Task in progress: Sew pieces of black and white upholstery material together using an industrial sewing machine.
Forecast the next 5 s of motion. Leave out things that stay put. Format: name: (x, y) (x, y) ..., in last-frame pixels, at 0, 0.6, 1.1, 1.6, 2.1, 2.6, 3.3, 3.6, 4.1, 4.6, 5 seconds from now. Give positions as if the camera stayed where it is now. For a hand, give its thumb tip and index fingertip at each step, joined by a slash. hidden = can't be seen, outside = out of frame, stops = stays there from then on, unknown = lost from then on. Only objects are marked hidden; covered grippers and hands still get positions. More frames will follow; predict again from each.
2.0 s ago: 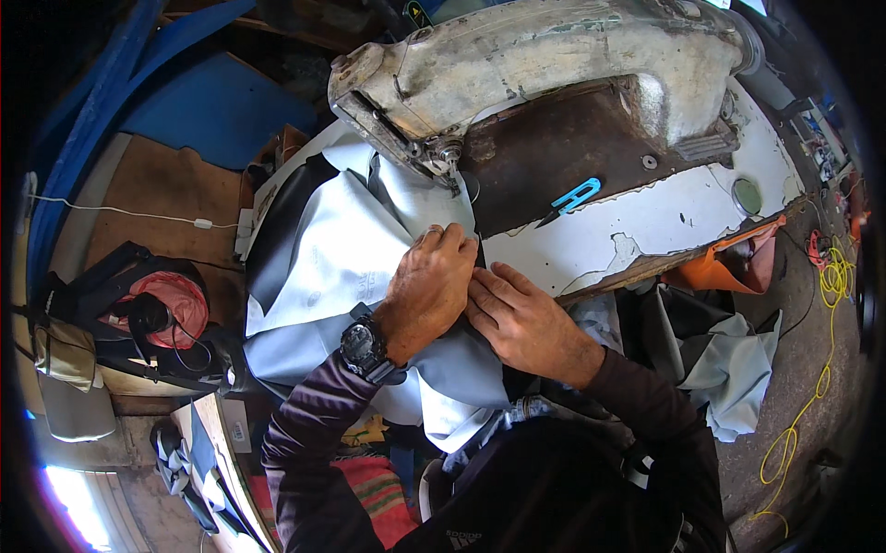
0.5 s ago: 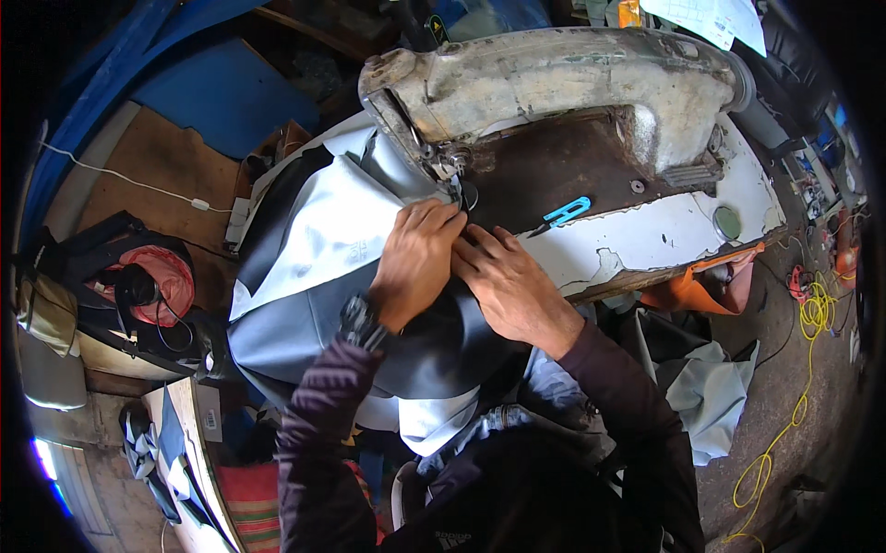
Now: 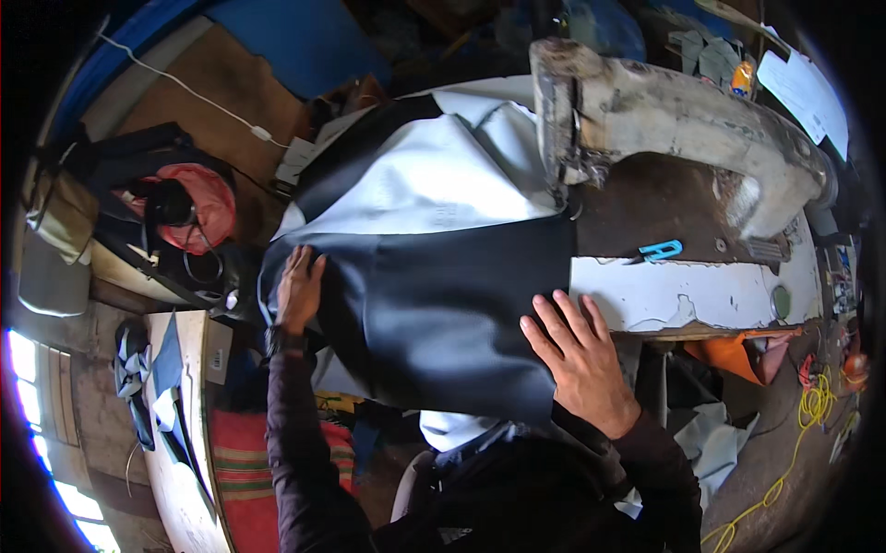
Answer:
black and white upholstery cover: (415, 263) (424, 248) (421, 271) (425, 272) (418, 253) (426, 247) (432, 242) (435, 236) (436, 231) (438, 230) (449, 237)
left hand: (320, 257)/(306, 245) (360, 217)/(370, 202) (504, 407)/(518, 383) (519, 411)/(536, 389) (470, 306)/(471, 279) (414, 265)/(409, 228) (415, 240)/(419, 216) (419, 227)/(420, 203) (423, 204)/(424, 180) (424, 179)/(426, 158) (422, 184)/(421, 163)
right hand: (549, 358)/(525, 323) (520, 353)/(509, 311) (535, 353)/(529, 323) (566, 331)/(571, 298) (564, 336)/(555, 319) (570, 341)/(560, 326) (580, 309)/(570, 292) (581, 289)/(569, 272) (579, 257)/(567, 241) (575, 261)/(570, 252) (528, 360)/(523, 347)

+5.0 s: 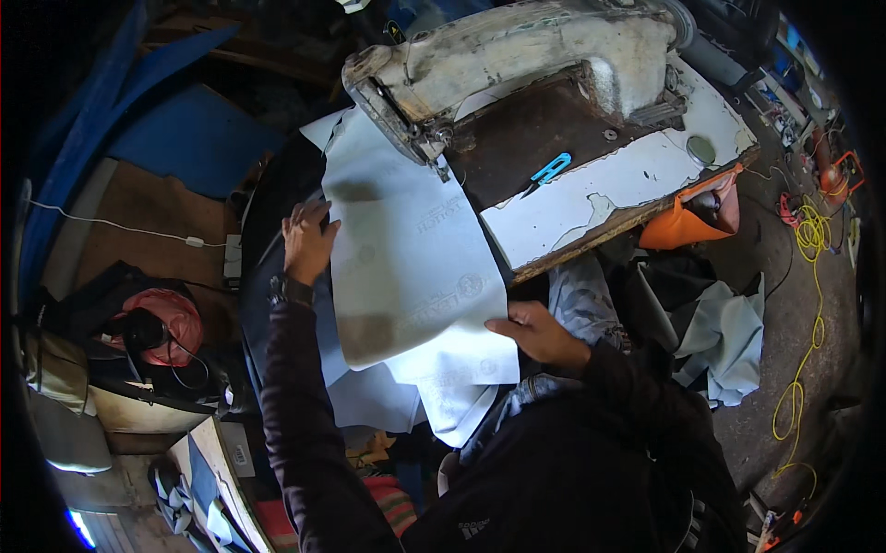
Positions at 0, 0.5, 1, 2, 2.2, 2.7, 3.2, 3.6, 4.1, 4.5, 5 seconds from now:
black and white upholstery cover: (374, 256) (369, 276) (374, 271) (356, 251) (357, 252) (359, 244) (359, 239) (361, 240) (372, 250) (374, 240) (350, 231)
left hand: (337, 223)/(329, 205) (511, 345)/(511, 337) (518, 335)/(522, 330) (353, 283)/(343, 255) (353, 278)/(343, 251) (350, 258)/(339, 235) (345, 239)/(334, 219) (342, 228)/(330, 209) (337, 214)/(326, 198) (339, 194)/(329, 181) (435, 186)/(444, 171)
right hand: (489, 327)/(482, 319) (552, 316)/(560, 309) (537, 273)/(512, 256) (512, 291)/(501, 281) (508, 283)/(495, 271) (501, 246)/(486, 241) (493, 221)/(480, 215) (489, 213)/(480, 200) (565, 143)/(548, 132) outside (721, 19)/(706, 9)

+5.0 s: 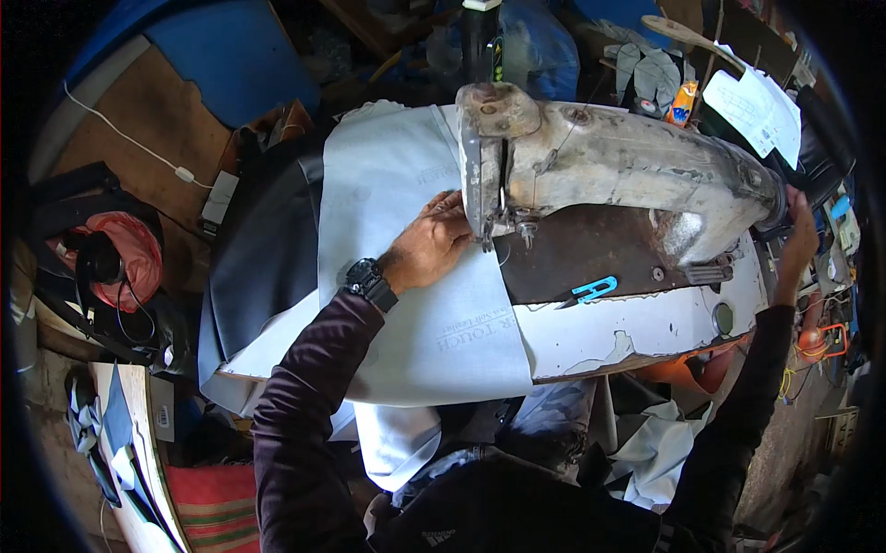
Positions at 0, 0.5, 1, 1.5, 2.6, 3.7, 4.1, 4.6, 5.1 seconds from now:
black and white upholstery cover: (360, 249) (357, 259) (326, 264) (324, 283) (310, 311) (338, 353) (348, 346) (396, 455) outside
blue thread snips: (590, 292) (590, 292) (590, 292) (590, 292) (459, 350) (651, 267) stops
sewing machine handwheel: (777, 202) (771, 200) (763, 190) (774, 199) stops
left hand: (467, 239)/(482, 228) (466, 254)/(470, 231) (446, 310)/(451, 294) (436, 361)/(419, 356) (444, 363)/(418, 363) (528, 475)/(517, 471) (424, 440)/(432, 429) (257, 342)/(271, 319) (263, 463)/(228, 398)
right hand: (802, 198)/(793, 180) (783, 197)/(782, 184) (769, 176)/(770, 162) (700, 244)/(695, 236) (473, 353)/(495, 343) (376, 314)/(398, 290) (381, 287)/(379, 277) (659, 444)/(659, 443) (737, 490)/(735, 474)

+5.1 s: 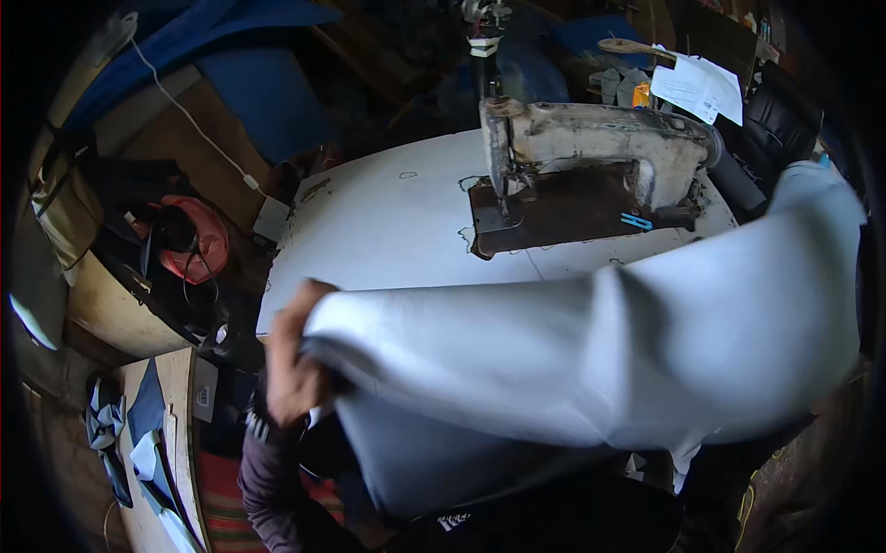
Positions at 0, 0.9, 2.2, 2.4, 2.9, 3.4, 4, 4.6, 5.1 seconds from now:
black and white upholstery cover: (568, 366) (492, 332) (492, 332) (492, 332) (492, 332) (596, 383) (620, 365) (602, 370) (573, 383)
left hand: (335, 363)/(315, 301) (535, 405)/(551, 382) (489, 247)/(500, 221) (489, 249)/(508, 227) (475, 346)/(476, 323) (497, 374)/(489, 346) (490, 327)/(504, 312) (489, 358)/(490, 325) (448, 365)/(468, 344)
right hand: (745, 327)/(740, 323) (516, 221)/(519, 219) (527, 242)/(524, 239) (526, 242)/(524, 240) (586, 274)/(583, 253) (546, 372)/(546, 344) (555, 295)/(585, 279) (577, 312)/(591, 308) (563, 336)/(557, 316)

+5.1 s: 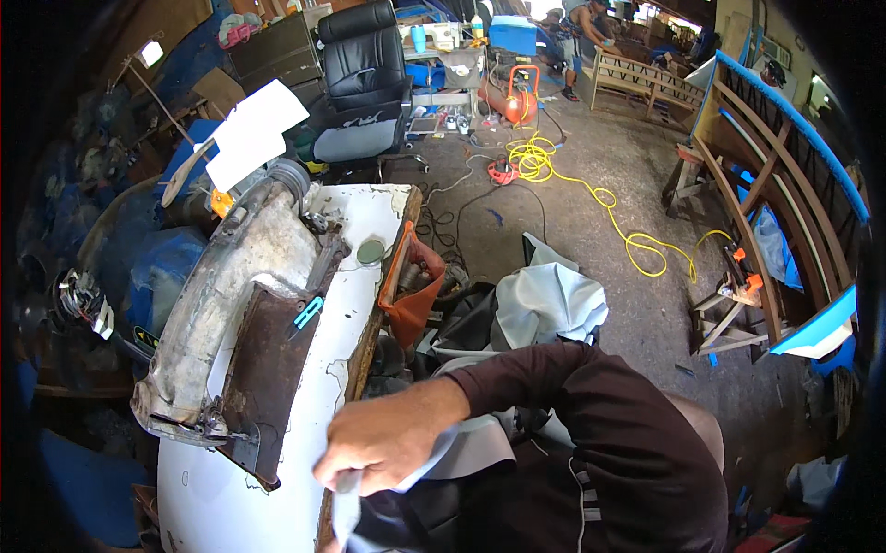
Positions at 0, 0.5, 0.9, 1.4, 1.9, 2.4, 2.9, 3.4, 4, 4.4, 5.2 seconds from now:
black and white upholstery cover: (422, 484) (384, 476) (368, 484) (348, 504) (345, 493) (344, 494) (339, 492) (341, 483) (343, 488) (345, 496) (337, 497)
sewing machine handwheel: (288, 177) (288, 177) (288, 177) (288, 177) (288, 177) (288, 177) (288, 177) (319, 142) (321, 145) (269, 188) (269, 188)
left hand: (371, 552)/(356, 528) (274, 438)/(268, 440) (321, 523)/(316, 528) (215, 494)/(204, 479) (293, 466)/(275, 446) (280, 459)/(264, 442) (280, 455)/(265, 438) (280, 457)/(264, 441) (277, 459)/(263, 442) (312, 480)/(297, 463) (263, 479)/(252, 468)
right hand: (365, 495)/(344, 487) (310, 498)/(293, 489) (281, 429)/(276, 425) (294, 450)/(295, 440) (285, 438)/(280, 435) (283, 434)/(274, 430) (281, 423)/(275, 424) (281, 149)/(294, 153) (301, 127)/(301, 137) (293, 276)/(284, 275) (289, 424)/(271, 428)

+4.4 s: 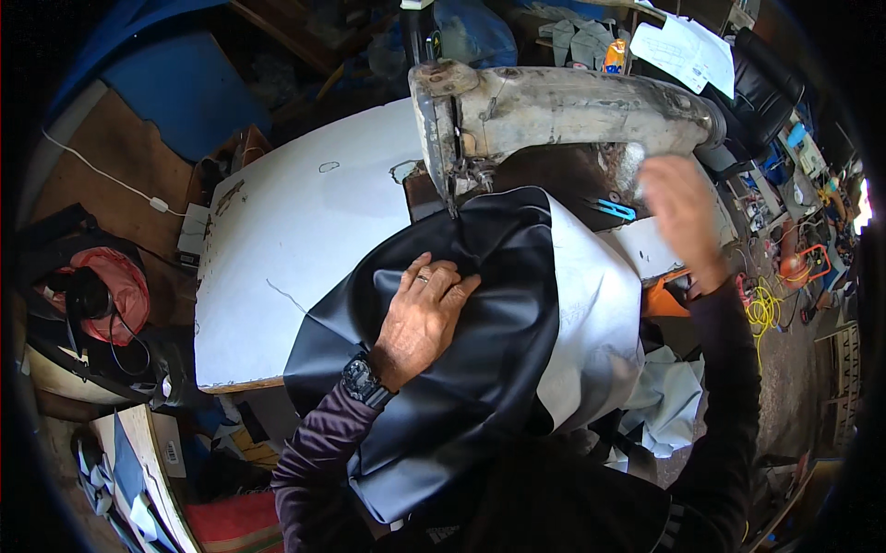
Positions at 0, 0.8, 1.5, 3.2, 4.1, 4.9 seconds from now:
black and white upholstery cover: (464, 346) (459, 340) (456, 346) (448, 339) (468, 317) (333, 321)
left hand: (463, 306)/(476, 284) (433, 257)/(442, 241) (482, 314)/(467, 245) (383, 348)/(357, 309) (367, 407)/(363, 406) (59, 189)/(52, 181)
right hand: (655, 186)/(650, 176) (502, 249)/(483, 231) (501, 270)/(492, 263) (549, 246)/(541, 223) (628, 286)/(628, 275) (543, 412)/(525, 407)

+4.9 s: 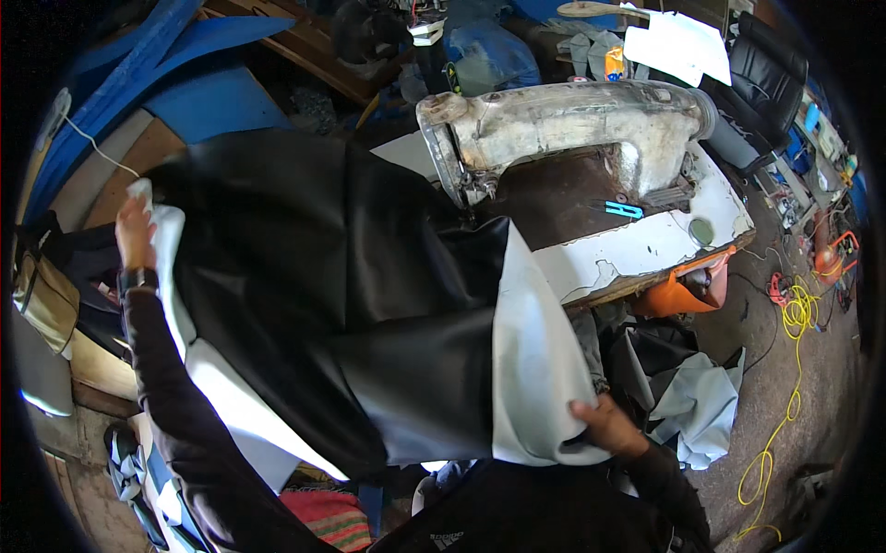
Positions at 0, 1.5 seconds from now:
black and white upholstery cover: (381, 304) (429, 284)
left hand: (146, 192)/(139, 185) (464, 274)/(467, 263)
right hand: (568, 407)/(555, 405) (535, 271)/(523, 262)

